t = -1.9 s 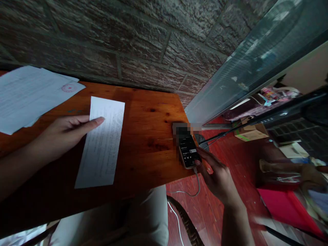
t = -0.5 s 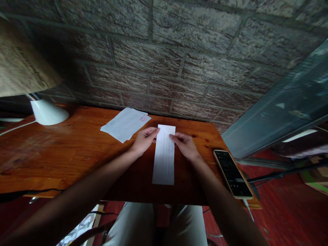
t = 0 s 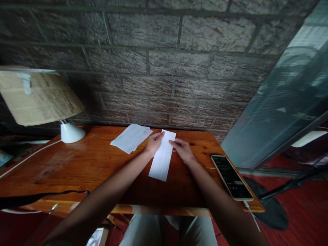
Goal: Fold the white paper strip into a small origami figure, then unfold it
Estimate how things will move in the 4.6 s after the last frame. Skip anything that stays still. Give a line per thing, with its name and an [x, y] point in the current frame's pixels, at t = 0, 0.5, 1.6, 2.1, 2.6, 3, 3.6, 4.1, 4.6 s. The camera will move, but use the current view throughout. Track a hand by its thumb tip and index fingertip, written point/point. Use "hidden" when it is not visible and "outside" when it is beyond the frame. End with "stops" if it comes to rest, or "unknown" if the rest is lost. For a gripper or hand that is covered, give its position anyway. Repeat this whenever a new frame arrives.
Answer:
left hand: [167, 132]/[166, 138] [159, 134]/[159, 136] [163, 145]/[163, 145] [163, 145]/[163, 146] [162, 145]/[163, 146] [162, 146]/[163, 147] [163, 146]/[162, 147] [162, 146]/[162, 147] [162, 147]/[156, 150]
right hand: [169, 140]/[169, 141] [163, 136]/[163, 136] [220, 171]/[225, 169] [216, 168]/[230, 171] [216, 168]/[230, 168] [217, 168]/[229, 167] [248, 209]/[245, 197] [236, 204]/[236, 188] [232, 191]/[235, 180]

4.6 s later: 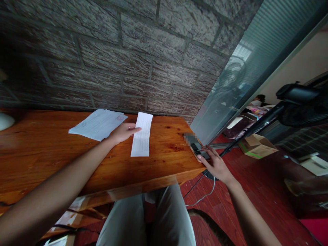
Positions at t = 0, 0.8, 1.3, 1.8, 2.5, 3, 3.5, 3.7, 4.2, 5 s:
white paper strip: [142, 135] [142, 135] [142, 135] [141, 135] [144, 135] [134, 136] [134, 143] [138, 132] [157, 123] [143, 138]
left hand: [142, 130]/[135, 134] [142, 130]/[135, 134] [142, 129]/[136, 134] [142, 129]/[134, 134] [144, 127]/[137, 133] [138, 122]/[139, 124] [137, 119]/[137, 127] [140, 123]/[138, 131] [148, 134]/[146, 137] [141, 125]/[140, 127]

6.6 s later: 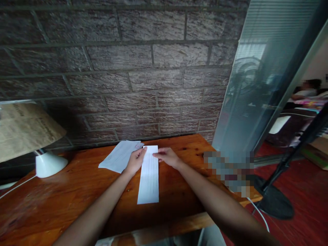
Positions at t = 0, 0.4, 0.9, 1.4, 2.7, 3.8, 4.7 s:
white paper strip: [150, 174] [155, 165] [168, 149] [159, 162] [155, 149] [149, 157] [148, 160]
left hand: [147, 147]/[149, 155] [154, 153]/[155, 158] [161, 164]/[161, 169] [155, 152]/[156, 153] [151, 151]/[150, 148] [147, 147]/[146, 144] [146, 147]/[145, 151]
right hand: [152, 154]/[152, 155] [157, 145]/[156, 148] [173, 132]/[172, 135] [160, 143]/[160, 145] [156, 148]/[155, 151] [156, 151]/[153, 153] [154, 155]/[151, 158]

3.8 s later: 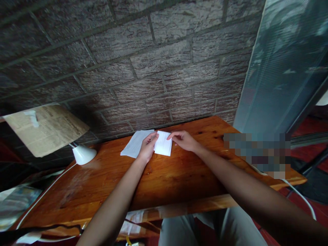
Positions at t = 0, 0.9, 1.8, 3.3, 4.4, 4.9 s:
white paper strip: [163, 143] [163, 147] [167, 151] [165, 139] [162, 138] [161, 137]
left hand: [160, 135]/[159, 132] [159, 134]/[158, 139] [165, 138]/[165, 138] [158, 134]/[157, 133] [154, 132]/[154, 131] [153, 131]/[153, 130]
right hand: [170, 137]/[167, 140] [168, 142]/[165, 145] [167, 145]/[164, 137] [169, 132]/[171, 132] stops

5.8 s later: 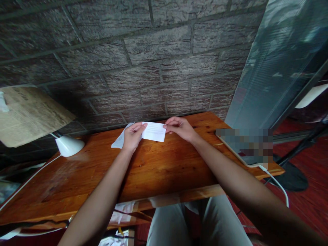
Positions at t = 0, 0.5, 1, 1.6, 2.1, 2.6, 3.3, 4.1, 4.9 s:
right hand: [164, 127]/[166, 125] [163, 134]/[166, 131] [162, 137]/[164, 137] [163, 131]/[162, 128] [163, 129]/[162, 128] [164, 126]/[163, 127] [164, 126]/[163, 127] [166, 122]/[166, 121] [167, 121]/[167, 120]

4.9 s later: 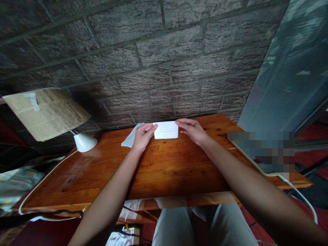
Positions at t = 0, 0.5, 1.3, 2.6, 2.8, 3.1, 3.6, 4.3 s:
right hand: [176, 122]/[175, 122] [176, 122]/[174, 121] [171, 129]/[170, 128] [171, 129]/[170, 128] [171, 128]/[170, 128] [171, 128]/[169, 128] [171, 130]/[170, 131] [170, 131]/[173, 133]

